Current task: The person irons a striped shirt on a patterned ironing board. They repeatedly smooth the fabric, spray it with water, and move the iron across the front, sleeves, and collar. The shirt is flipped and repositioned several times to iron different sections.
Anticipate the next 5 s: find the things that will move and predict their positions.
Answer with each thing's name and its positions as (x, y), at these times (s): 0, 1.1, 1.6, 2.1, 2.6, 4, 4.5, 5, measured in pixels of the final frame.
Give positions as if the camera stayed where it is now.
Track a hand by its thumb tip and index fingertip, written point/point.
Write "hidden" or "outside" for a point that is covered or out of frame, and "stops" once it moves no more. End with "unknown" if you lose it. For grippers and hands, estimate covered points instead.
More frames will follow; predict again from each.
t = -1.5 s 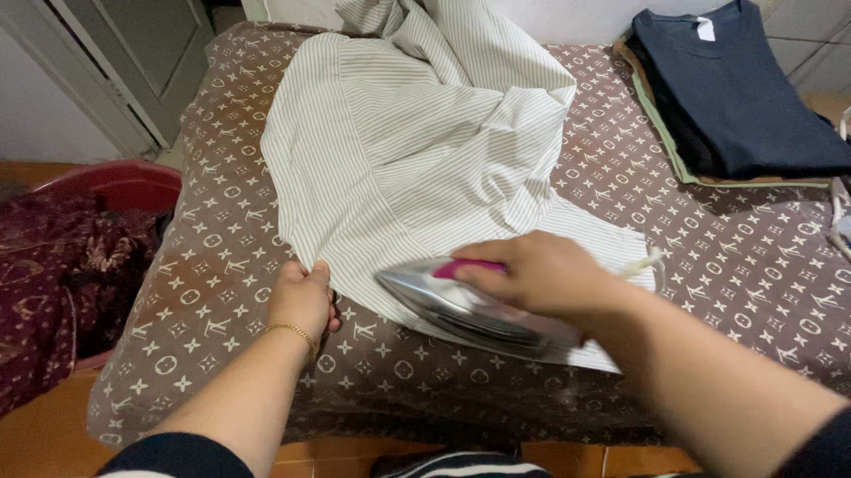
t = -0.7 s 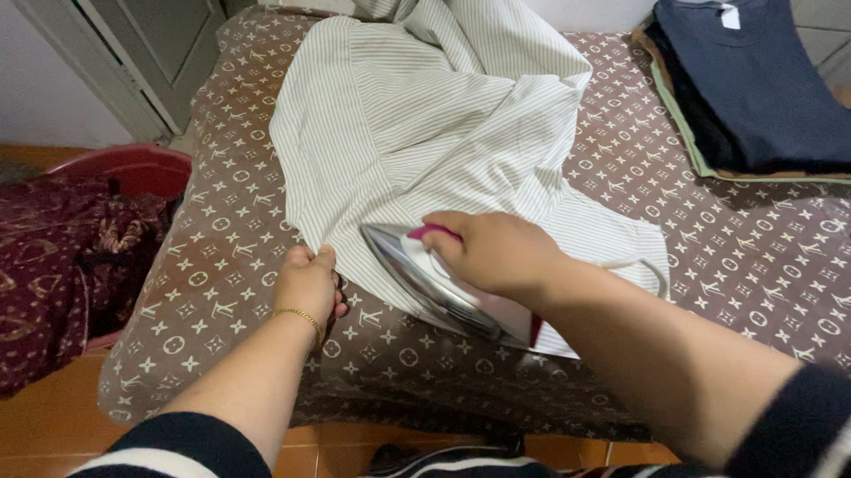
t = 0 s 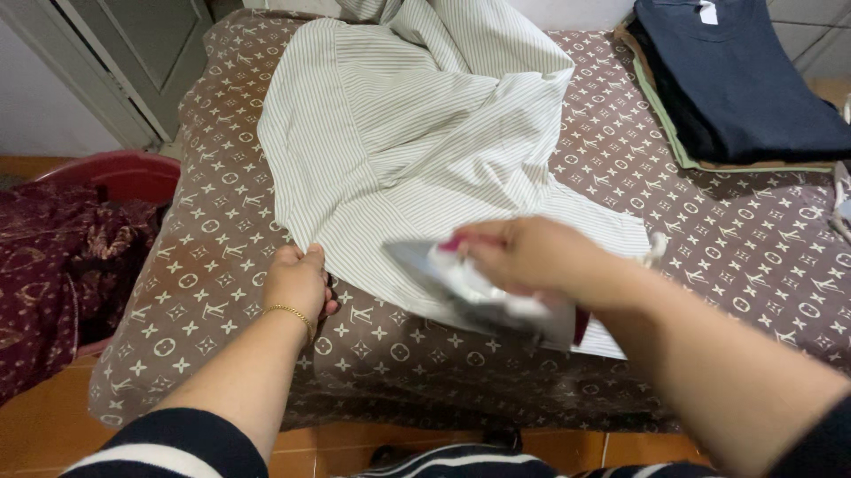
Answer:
pink and white iron: (485, 289) (635, 268) (637, 255) (630, 257) (519, 328) (660, 261) (527, 286) (453, 244)
right hand: (475, 258)/(458, 252) (627, 211)/(622, 204) (624, 200)/(622, 193) (618, 204)/(610, 202) (507, 324)/(490, 307) (648, 211)/(645, 204) (514, 263)/(500, 248) (441, 209)/(429, 199)

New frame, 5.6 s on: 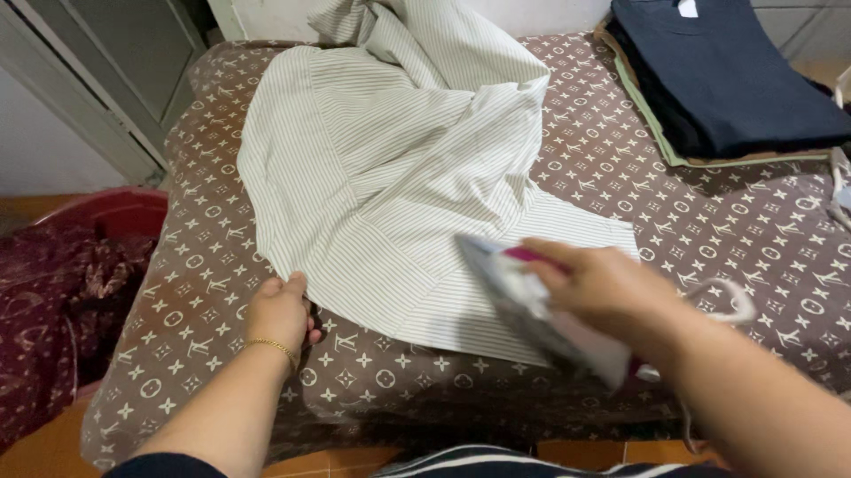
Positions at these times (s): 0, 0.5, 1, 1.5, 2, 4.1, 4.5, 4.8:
white striped shirt: (406, 186) (406, 187) (407, 195) (410, 196) (477, 220) outside (377, 133) (376, 137)
pink and white iron: (548, 308) (640, 262) (591, 356) (698, 289) (758, 222) stops
left hand: (299, 273)/(302, 293) (298, 274)/(299, 295) (301, 267)/(303, 291) (320, 276)/(315, 291) (505, 412)/(498, 391) (115, 69)/outside (252, 231)/(232, 221) (334, 256)/(289, 239)
right hand: (533, 283)/(520, 260) (633, 209)/(631, 198) (573, 340)/(548, 307) (696, 237)/(697, 222) (580, 221)/(573, 183) outside/(557, 2) (573, 118)/(555, 151) (572, 186)/(590, 185)

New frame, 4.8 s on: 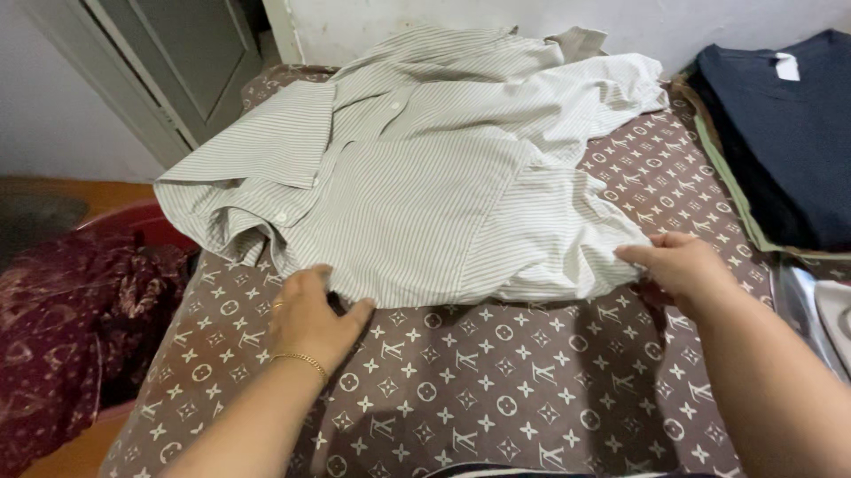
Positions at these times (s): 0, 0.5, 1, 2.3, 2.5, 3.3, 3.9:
white striped shirt: (419, 179) (413, 178) (421, 213) (423, 218) (419, 217) (424, 228) (437, 214)
left hand: (363, 298)/(319, 274) (335, 260)/(332, 272) (319, 338)/(319, 319) (312, 307)/(301, 314) (309, 308)/(300, 310) (302, 334)/(255, 285) (517, 307)/(514, 249)
right hand: (621, 250)/(640, 249) (639, 269)/(638, 259) (712, 348)/(708, 321) (686, 334)/(690, 317) (691, 341)/(690, 336) (696, 427)/(700, 414) (632, 276)/(639, 298)

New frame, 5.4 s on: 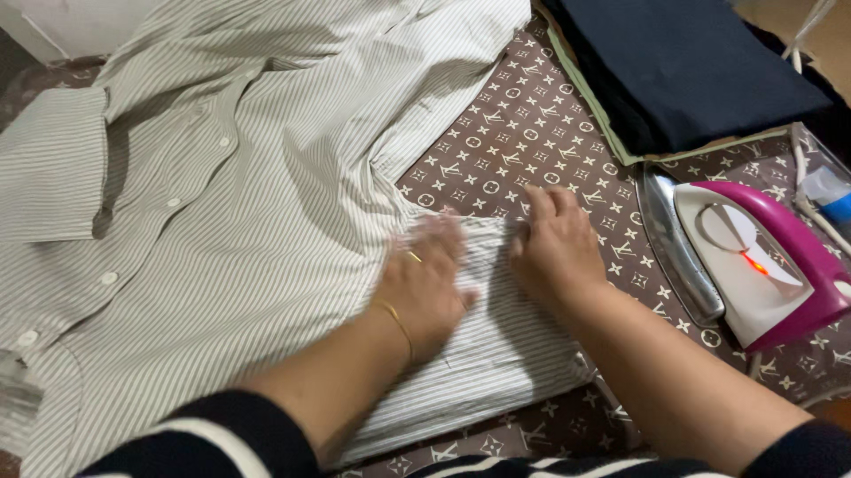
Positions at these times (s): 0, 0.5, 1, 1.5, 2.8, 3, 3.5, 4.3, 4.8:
white striped shirt: (279, 232) (260, 229) stops
clear spray bottle with blue nozzle: (835, 203) (835, 203) (835, 203) (835, 203) outside (759, 434) outside outside outside
left hand: (468, 291)/(454, 224) (462, 379)/(449, 302) (423, 466)/(425, 378) (398, 475)/(406, 411) (503, 466)/(470, 386) outside/(407, 397) outside/(163, 450) outside/(144, 455) (362, 476)/(225, 416)
right hand: (514, 226)/(525, 198) (464, 318)/(482, 245) (460, 377)/(504, 307) (513, 367)/(547, 325) (804, 175)/(799, 150) (651, 372)/(636, 334) (529, 411)/(520, 375) (507, 439)/(503, 394) (635, 419)/(627, 382)

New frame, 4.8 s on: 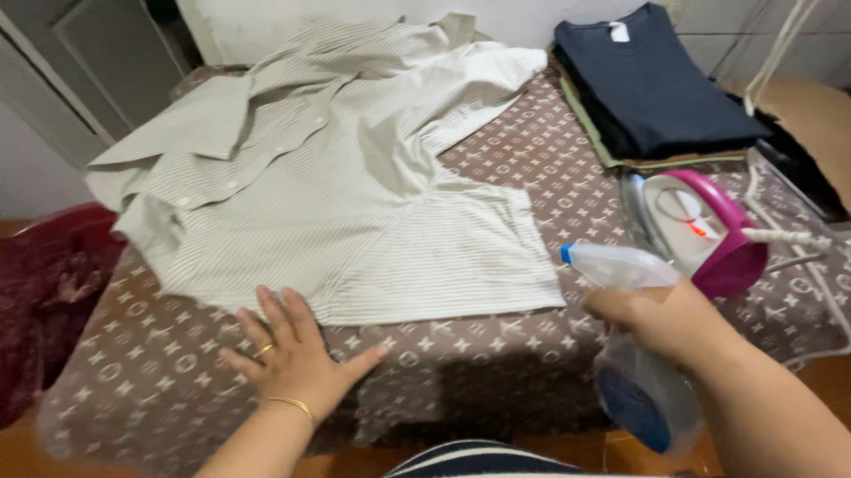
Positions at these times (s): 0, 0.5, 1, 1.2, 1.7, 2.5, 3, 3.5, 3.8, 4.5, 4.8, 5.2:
pink and white iron: (694, 228) (694, 228) (694, 228) (694, 228) (628, 226) (484, 233) (473, 235) (459, 272) (427, 306) (250, 304) (207, 288) (263, 245)
clear spray bottle with blue nozzle: (641, 352) outside (804, 237) (788, 212) (788, 212) (788, 212) (788, 212) (788, 212) hidden hidden hidden hidden
left hand: (384, 353)/(290, 292) (551, 338)/(506, 271) (569, 321)/(526, 266) (515, 292)/(470, 255) (438, 305)/(388, 262) (423, 345)/(415, 287) (416, 337)/(420, 294) (346, 326)/(358, 304) (301, 337)/(308, 321) (191, 303)/(153, 310) (187, 294)/(181, 304) (189, 296)/(189, 307)
right hand: (593, 296)/(592, 282) outside (729, 225)/(766, 193) (715, 172)/(729, 166) (632, 231)/(617, 185) (494, 201)/(498, 189) (477, 201)/(484, 187) (476, 250)/(464, 236) (422, 292)/(435, 278) (233, 282)/(264, 271) (193, 262)/(223, 253) (245, 208)/(269, 204)

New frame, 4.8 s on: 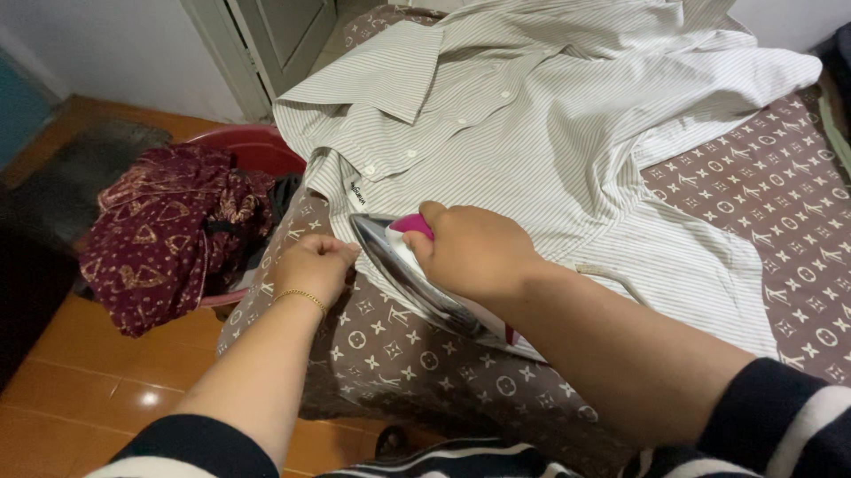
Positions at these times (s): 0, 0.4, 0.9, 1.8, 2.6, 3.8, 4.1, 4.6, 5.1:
white striped shirt: (532, 153) (528, 141) (523, 146) (498, 162) (498, 162) (498, 162) (508, 159) (503, 160) (523, 159)
pink and white iron: (425, 272) (477, 233) (453, 287) (595, 274) (691, 285) (631, 347) (602, 337) (573, 329) (548, 316)
left hand: (358, 250)/(346, 256) (359, 253)/(354, 263) (358, 249)/(351, 258) (558, 365)/(541, 289) (595, 372)/(608, 333) (492, 329)/(466, 326) (451, 303)/(427, 310) (439, 294)/(411, 302) (429, 286)/(417, 293)
right hand: (410, 236)/(427, 229) (459, 184)/(472, 181) (436, 248)/(440, 237) (610, 223)/(624, 223) (714, 230)/(722, 230) (677, 341)/(659, 320) (645, 333)/(636, 312) (610, 327)/(631, 295) (570, 311)/(578, 283)

